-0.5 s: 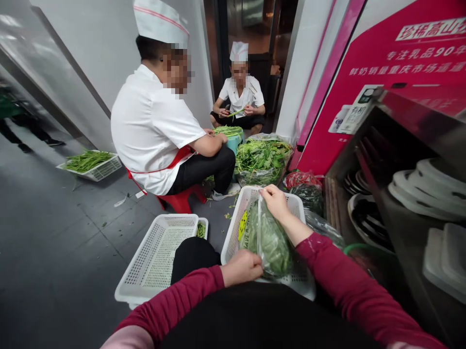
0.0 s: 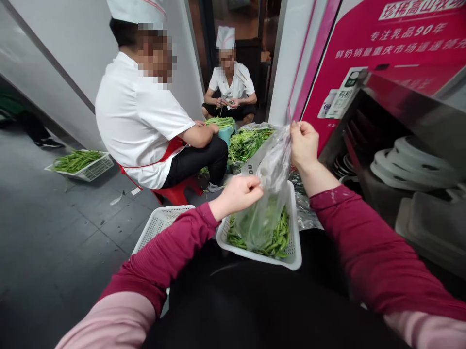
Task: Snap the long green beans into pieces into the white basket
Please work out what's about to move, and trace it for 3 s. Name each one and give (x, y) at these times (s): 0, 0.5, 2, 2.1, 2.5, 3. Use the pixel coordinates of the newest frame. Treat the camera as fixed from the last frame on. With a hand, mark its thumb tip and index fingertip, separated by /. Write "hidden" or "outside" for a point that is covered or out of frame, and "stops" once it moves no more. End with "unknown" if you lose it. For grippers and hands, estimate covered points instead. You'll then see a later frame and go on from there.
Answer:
white perforated plastic basket: (260, 229) (260, 229) (256, 215) (256, 214) (258, 215) (261, 217)
clear plastic bag: (267, 189) (262, 192) (301, 211) (307, 204) stops
bunch of green bean pods: (260, 231) (260, 231) (243, 223) (242, 225) (246, 224) (253, 224)
left hand: (258, 188)/(247, 194) (280, 131)/(279, 143) (223, 226)/(215, 216) (222, 226)/(214, 217) unknown
right hand: (291, 124)/(287, 133) (271, 154)/(277, 127) (303, 206)/(304, 206) (316, 192)/(315, 188) (300, 196)/(300, 197) (307, 191)/(310, 189)

